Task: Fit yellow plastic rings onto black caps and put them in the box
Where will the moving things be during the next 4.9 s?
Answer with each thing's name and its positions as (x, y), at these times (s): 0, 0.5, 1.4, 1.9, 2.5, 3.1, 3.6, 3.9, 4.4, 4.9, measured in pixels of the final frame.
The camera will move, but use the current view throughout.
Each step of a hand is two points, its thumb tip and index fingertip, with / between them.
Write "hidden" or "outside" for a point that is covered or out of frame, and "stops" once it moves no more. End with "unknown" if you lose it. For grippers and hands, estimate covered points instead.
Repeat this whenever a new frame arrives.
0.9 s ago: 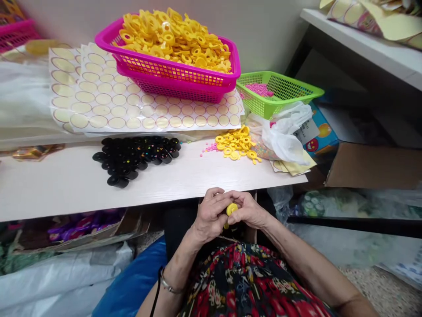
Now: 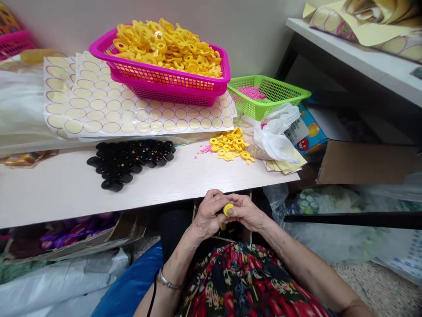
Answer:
black cap with yellow ring: (228, 210) (237, 216) (250, 223) (239, 220) (229, 215) hidden hidden hidden hidden hidden
black cap: (113, 186) (113, 186) (113, 186) (113, 186) (113, 186) (113, 186) (137, 189) (195, 170) (202, 171) (211, 172)
left hand: (233, 213)/(235, 206) (242, 222)/(244, 205) (261, 236)/(255, 226) (250, 229)/(242, 217) (238, 226)/(233, 213) (124, 191)/(97, 193) (158, 189)/(147, 184) (198, 176)/(195, 171) (210, 175)/(204, 167) (217, 179)/(212, 169)
right hand: (229, 212)/(222, 201) (236, 226)/(231, 203) (247, 227)/(241, 222) (242, 218)/(235, 219) (231, 212)/(223, 216) (228, 220)/(223, 217) (221, 194)/(219, 195) (200, 158)/(198, 160) (212, 173)/(214, 176) (225, 173)/(224, 176)

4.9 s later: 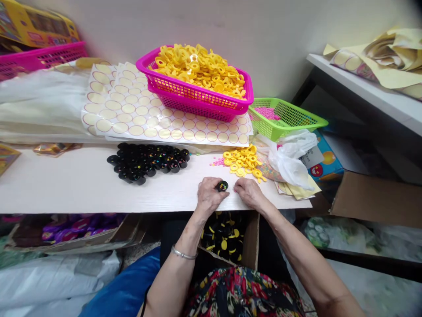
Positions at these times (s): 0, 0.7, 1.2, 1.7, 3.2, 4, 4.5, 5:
black cap: (223, 186) (222, 186) (219, 187) (222, 185) (224, 187) (225, 186) (224, 186) (231, 204)
yellow plastic ring: hidden hidden hidden hidden (225, 183) (226, 186) (225, 182) (232, 200)
small pink bead: hidden hidden hidden (223, 186) (225, 183) (225, 183) (225, 182) (231, 200)
left hand: (227, 193)/(224, 183) (225, 190)/(226, 184) (224, 191)/(226, 184) (225, 193)/(223, 180) (221, 180)/(221, 181) (225, 177)/(223, 181) (231, 188)/(227, 181) (238, 210)/(235, 199)
right hand: (236, 188)/(235, 191) (227, 183)/(224, 187) (225, 185)/(223, 188) (231, 167)/(234, 165) (223, 188)/(225, 186) (226, 176)/(225, 182) (232, 176)/(227, 183) (242, 214)/(238, 197)

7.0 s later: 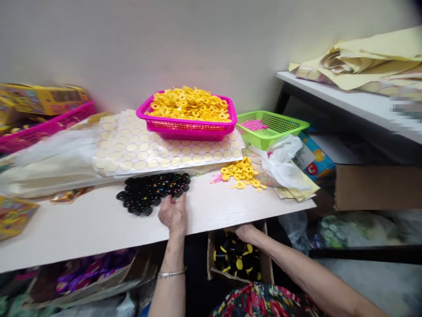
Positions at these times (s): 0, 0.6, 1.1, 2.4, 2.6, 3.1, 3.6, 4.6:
black cap: hidden (178, 190) (206, 202) (215, 203) (213, 203) (216, 201) (217, 198) hidden
yellow plastic ring: (256, 184) (256, 184) (256, 184) (256, 184) (256, 184) (249, 189) (239, 195) (216, 198)
left hand: (185, 194)/(179, 199) (185, 189)/(181, 193) (207, 203)/(205, 202) (218, 206)/(218, 203) (218, 206)/(218, 202) (222, 204)/(217, 200) (218, 205)/(215, 200) (208, 197)/(209, 197)
right hand: (229, 234)/(229, 230) (222, 187)/(219, 188) (222, 194)/(218, 195) (218, 199)/(218, 204) (217, 200)/(216, 204) (255, 184)/(254, 184) (240, 190)/(240, 193) (216, 204)/(217, 202)

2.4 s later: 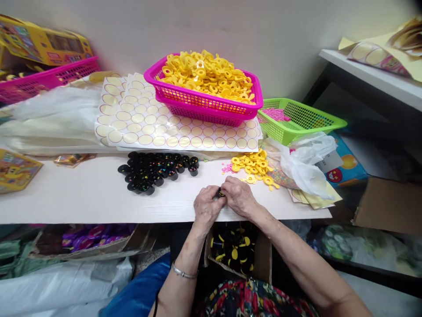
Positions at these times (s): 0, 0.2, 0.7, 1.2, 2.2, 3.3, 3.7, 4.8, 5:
black cap: (220, 193) (218, 193) (222, 191) (225, 190) hidden (224, 193) (225, 194) (250, 228) (245, 227)
yellow plastic ring: (268, 180) (268, 180) (261, 185) (251, 191) (223, 189) (225, 192) (225, 192) (251, 224) (245, 224)
left hand: (223, 197)/(223, 193) (223, 197)/(223, 192) (228, 196)/(223, 190) (226, 198)/(223, 192) (215, 186)/(215, 186) (224, 183)/(222, 186) (224, 182)/(224, 187) (246, 231)/(254, 222) (243, 228)/(250, 220)
right hand: (225, 190)/(224, 195) (223, 191)/(221, 195) (266, 181)/(265, 180) (253, 186)/(251, 188) (222, 195)/(223, 194) (226, 184)/(224, 189) (225, 183)/(224, 190) (247, 240)/(239, 215) (243, 238)/(237, 213)

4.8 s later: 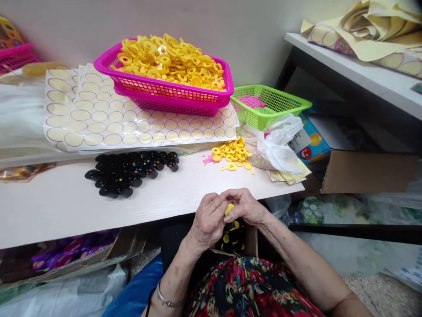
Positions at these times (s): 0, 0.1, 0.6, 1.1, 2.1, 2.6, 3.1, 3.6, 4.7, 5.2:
black cap: (229, 212) (225, 212) (223, 237) hidden hidden hidden hidden hidden hidden hidden
yellow plastic ring: (229, 209) (225, 209) (225, 235) hidden hidden hidden hidden hidden hidden hidden
black cap: (173, 166) (173, 166) (173, 166) (182, 169) (198, 177) (199, 176) (200, 177) (198, 178) (198, 177) (201, 176)
left hand: (226, 215)/(232, 206) (223, 213)/(229, 205) (198, 208)/(200, 194) unknown
right hand: (226, 223)/(218, 203) (222, 222)/(216, 201) (225, 244)/(213, 227) (220, 238)/(216, 231) (204, 163)/(202, 164) (214, 176)/(213, 179) (212, 174)/(210, 177) (200, 174)/(200, 179) (212, 172)/(211, 173) (246, 170)/(246, 172)

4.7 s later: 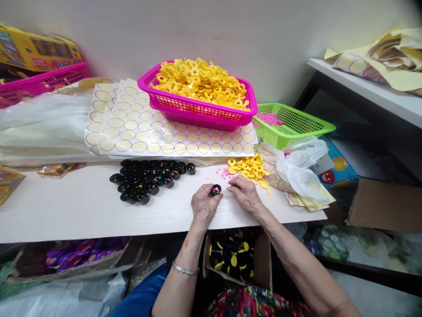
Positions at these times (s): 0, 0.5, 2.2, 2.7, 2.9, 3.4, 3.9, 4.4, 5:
black cap: (216, 190) (218, 190) (219, 190) (220, 194) (220, 192) (218, 192) (235, 221) (256, 248) (243, 244)
yellow plastic ring: (264, 184) hidden (221, 189) (220, 193) (219, 192) (219, 189) (235, 216) (256, 243) (243, 241)
small pink bead: (216, 189) (218, 190) hidden hidden (220, 188) (227, 201) (236, 217) hidden hidden
left hand: (220, 194)/(218, 189) (222, 197)/(218, 187) (218, 185)/(219, 186) (220, 185)/(219, 187) (218, 184)/(219, 186) (223, 193)/(222, 187) (243, 225)/(238, 216) (254, 248)/(259, 235) (248, 247)/(249, 237)
right hand: (231, 187)/(229, 188) (265, 188)/(264, 191) (219, 193)/(219, 193) (221, 181)/(218, 190) (219, 179)/(219, 188) (220, 183)/(220, 192) (251, 231)/(242, 211) (256, 261)/(243, 233) (247, 254)/(237, 232)

